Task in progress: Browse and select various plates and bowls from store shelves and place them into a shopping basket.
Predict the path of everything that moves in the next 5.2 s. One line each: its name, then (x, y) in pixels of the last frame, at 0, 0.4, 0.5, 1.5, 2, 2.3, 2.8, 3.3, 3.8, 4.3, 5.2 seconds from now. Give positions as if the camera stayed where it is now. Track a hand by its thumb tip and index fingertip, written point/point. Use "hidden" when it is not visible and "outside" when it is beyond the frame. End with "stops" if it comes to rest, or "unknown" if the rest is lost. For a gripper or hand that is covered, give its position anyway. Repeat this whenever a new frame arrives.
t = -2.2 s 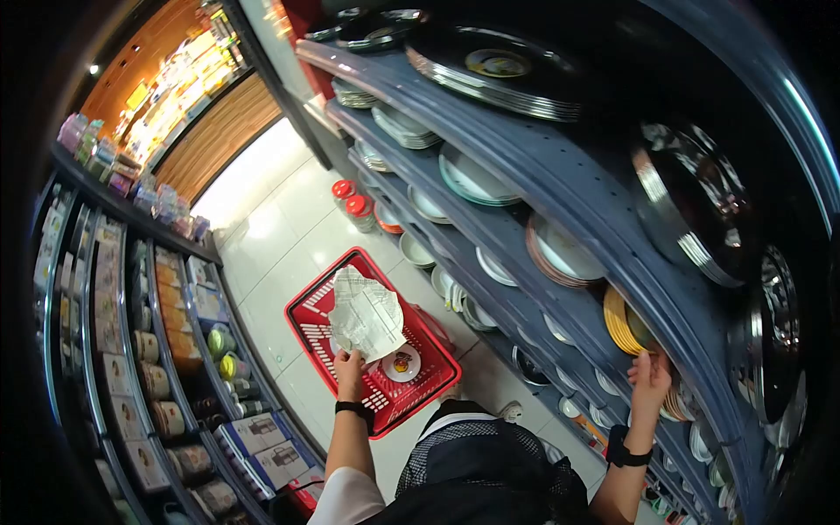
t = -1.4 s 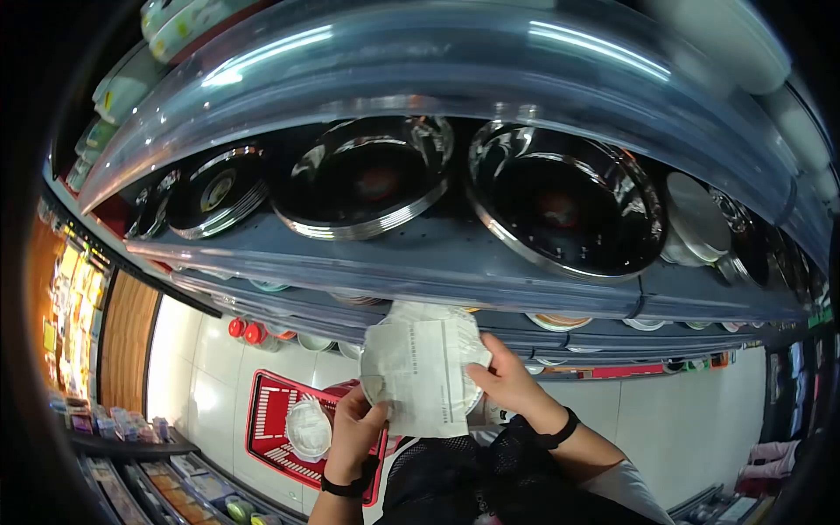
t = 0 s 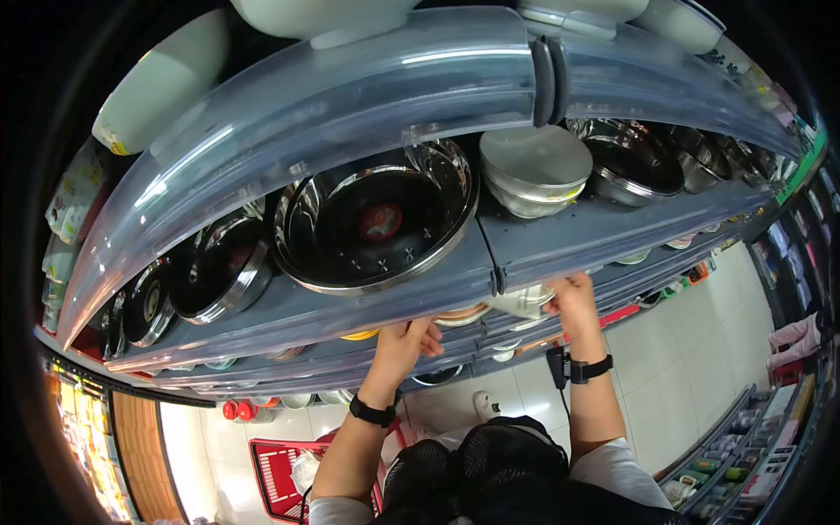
white plate with paper sheet: (522, 301) (547, 289) (541, 289) (568, 283) (567, 283) (556, 286) (548, 275) hidden hidden hidden hidden
white plate with paper liner: (304, 470) (304, 470) (304, 470) (304, 470) (304, 470) (304, 470) (304, 470) (307, 475) (308, 475) (307, 484) (517, 345)
left hand: (426, 306)/(434, 316) (432, 315)/(438, 329) (432, 315)/(438, 328) (404, 340)/(411, 349) (402, 351)/(410, 360) (392, 374)/(401, 380) (341, 449)/(348, 447) (321, 488)/(328, 485) (324, 487)/(324, 486) (321, 503)/(321, 505) (480, 380)/(476, 368)
right hand: (554, 269)/(552, 271) (568, 265)/(567, 265) (556, 256)/(552, 262) (587, 259)/(589, 261) (584, 257)/(583, 262) (585, 269)/(585, 270) (576, 267)/(585, 264) (452, 374)/(457, 370) (410, 403)/(412, 397) (411, 408)/(410, 398) (558, 349)/(551, 326)

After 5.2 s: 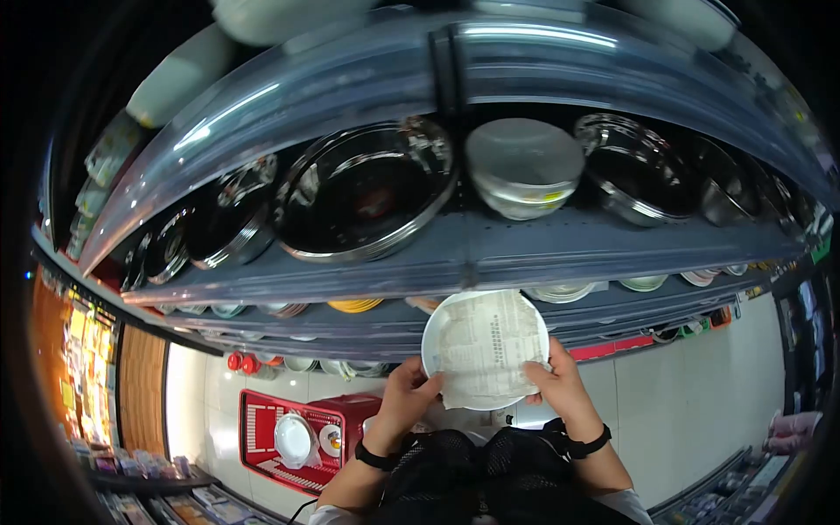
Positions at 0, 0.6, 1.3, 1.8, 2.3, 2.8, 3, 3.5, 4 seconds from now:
white plate with paper liner: (484, 348) (564, 293) (559, 294) (552, 280) (552, 280) hidden hidden hidden hidden
left hand: (441, 374)/(442, 362) (527, 279)/(526, 288) (523, 273)/(528, 282) (459, 340)/(462, 351) (300, 433)/(305, 435) (299, 446)/(308, 446) (305, 445)/(310, 445) (288, 448)/(292, 446) (289, 455)/(288, 446)
right hand: (527, 362)/(526, 337) (597, 271)/(595, 274) (591, 269)/(590, 271) (604, 287)/(615, 273) (379, 380)/(380, 375) (340, 412)/(342, 406) (337, 416)/(339, 408) stops

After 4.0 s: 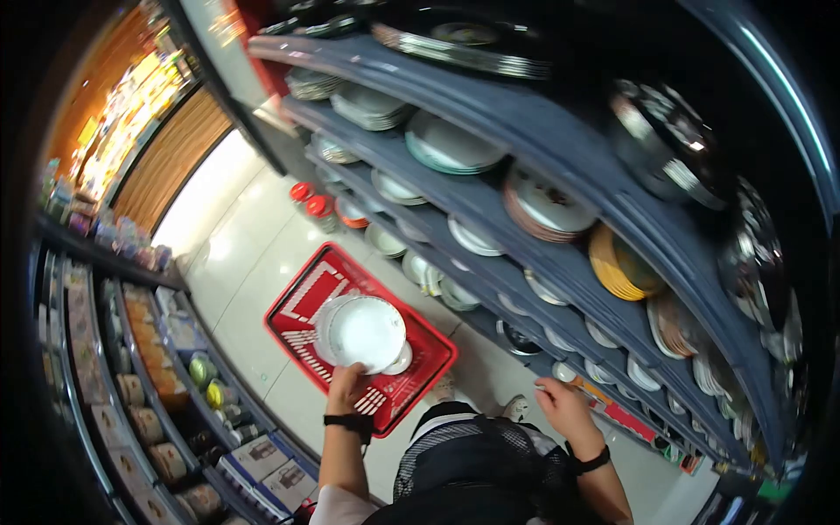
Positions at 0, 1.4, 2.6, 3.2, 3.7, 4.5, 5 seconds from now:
white deep plate: (365, 333) (742, 401) (740, 391) (727, 380) stops
left hand: (364, 364)/(364, 350) (729, 380)/(721, 385) (720, 380)/(707, 388) (407, 361)/(412, 365) (351, 348)/(357, 349) (347, 352)/(344, 353) (338, 336)/(333, 340)
right hand: (537, 390)/(539, 381) (745, 393)/(743, 391) (726, 388)/(725, 388) (653, 392)/(655, 382) (553, 394)/(554, 382) (531, 393)/(529, 381) (526, 396)/(529, 386)

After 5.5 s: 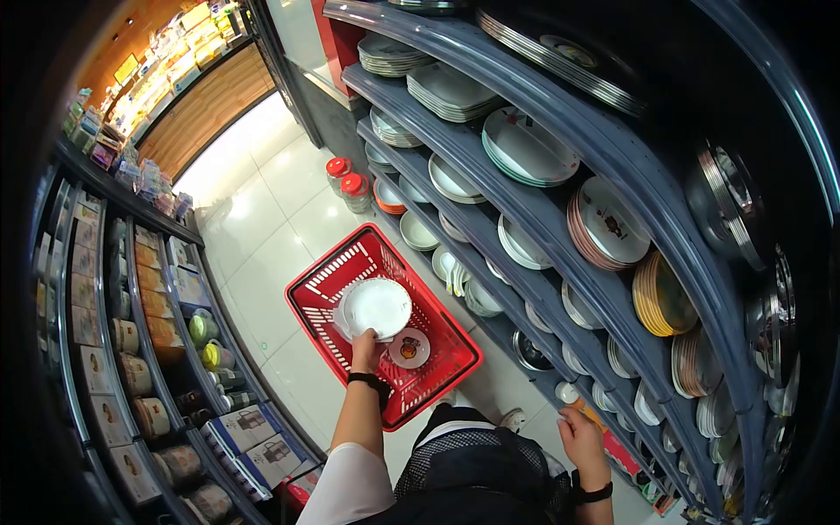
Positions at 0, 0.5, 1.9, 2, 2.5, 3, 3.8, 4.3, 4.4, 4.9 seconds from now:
white deep plate: (377, 308) (500, 386) (708, 423) (712, 419) stops
left hand: (375, 330)/(373, 319) (479, 425)/(481, 399) (732, 421)/(733, 409) (721, 424)/(732, 399) (717, 393)/(720, 382) (713, 420)/(714, 406) (386, 348)/(386, 348) (371, 331)/(373, 334) (370, 331)/(372, 335) (364, 337)/(365, 338)
right hand: (560, 419)/(563, 409) (594, 433)/(596, 400) (719, 406)/(718, 402) (717, 379)/(718, 374) (724, 386)/(728, 377) (733, 431)/(740, 424) (638, 405)/(636, 398) (574, 411)/(573, 403) (569, 409)/(569, 400) (558, 410)/(560, 402)

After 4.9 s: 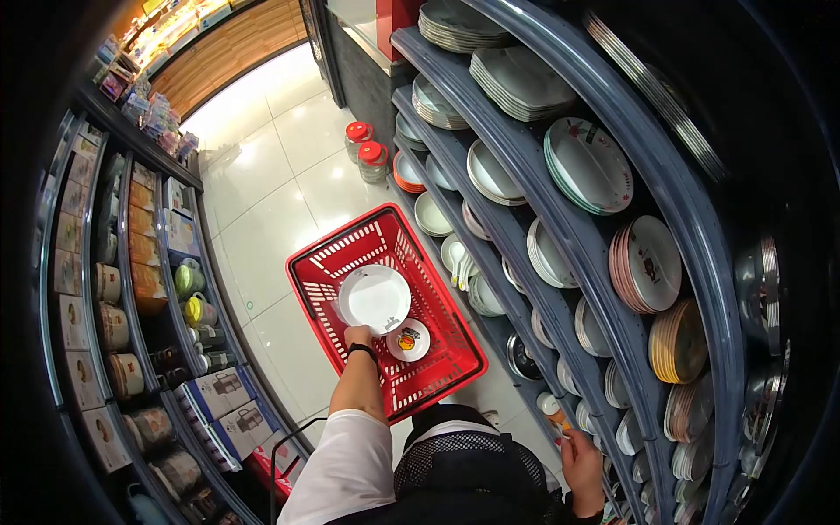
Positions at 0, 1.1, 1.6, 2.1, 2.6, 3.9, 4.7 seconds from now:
white plate with small print: (374, 299) (381, 299) (383, 295) (387, 287) (390, 300) outside (678, 524)
left hand: (367, 323)/(366, 324) (375, 325)/(356, 329) (376, 320)/(368, 322) (370, 297)/(365, 293) (366, 319)/(367, 313) outside (681, 518)/(682, 511)
right hand: (565, 439)/(567, 431) (567, 448)/(570, 440) (563, 448)/(567, 440) (561, 445)/(565, 437) (562, 447)/(565, 438) outside outside

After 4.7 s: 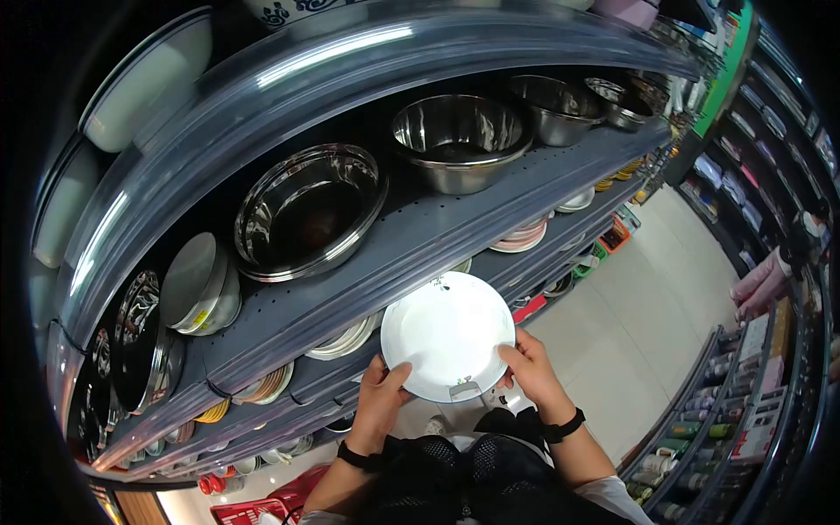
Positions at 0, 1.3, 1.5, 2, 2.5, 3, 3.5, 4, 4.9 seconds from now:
white plate with small print: (448, 336) (450, 285) (447, 286) (448, 283) (433, 268) (433, 268) hidden hidden hidden
left hand: (406, 358)/(405, 345) (419, 288)/(429, 299) (415, 286)/(426, 298) (416, 291)/(423, 300) (400, 339)/(415, 349) outside outside outside outside
right hand: (500, 342)/(491, 335) (471, 252)/(469, 261) (470, 251)/(468, 260) (467, 251)/(467, 262) (483, 267)/(473, 254) (360, 452)/(349, 447) (304, 507)/(302, 507) (253, 492)/(254, 493) (273, 506)/(273, 502)

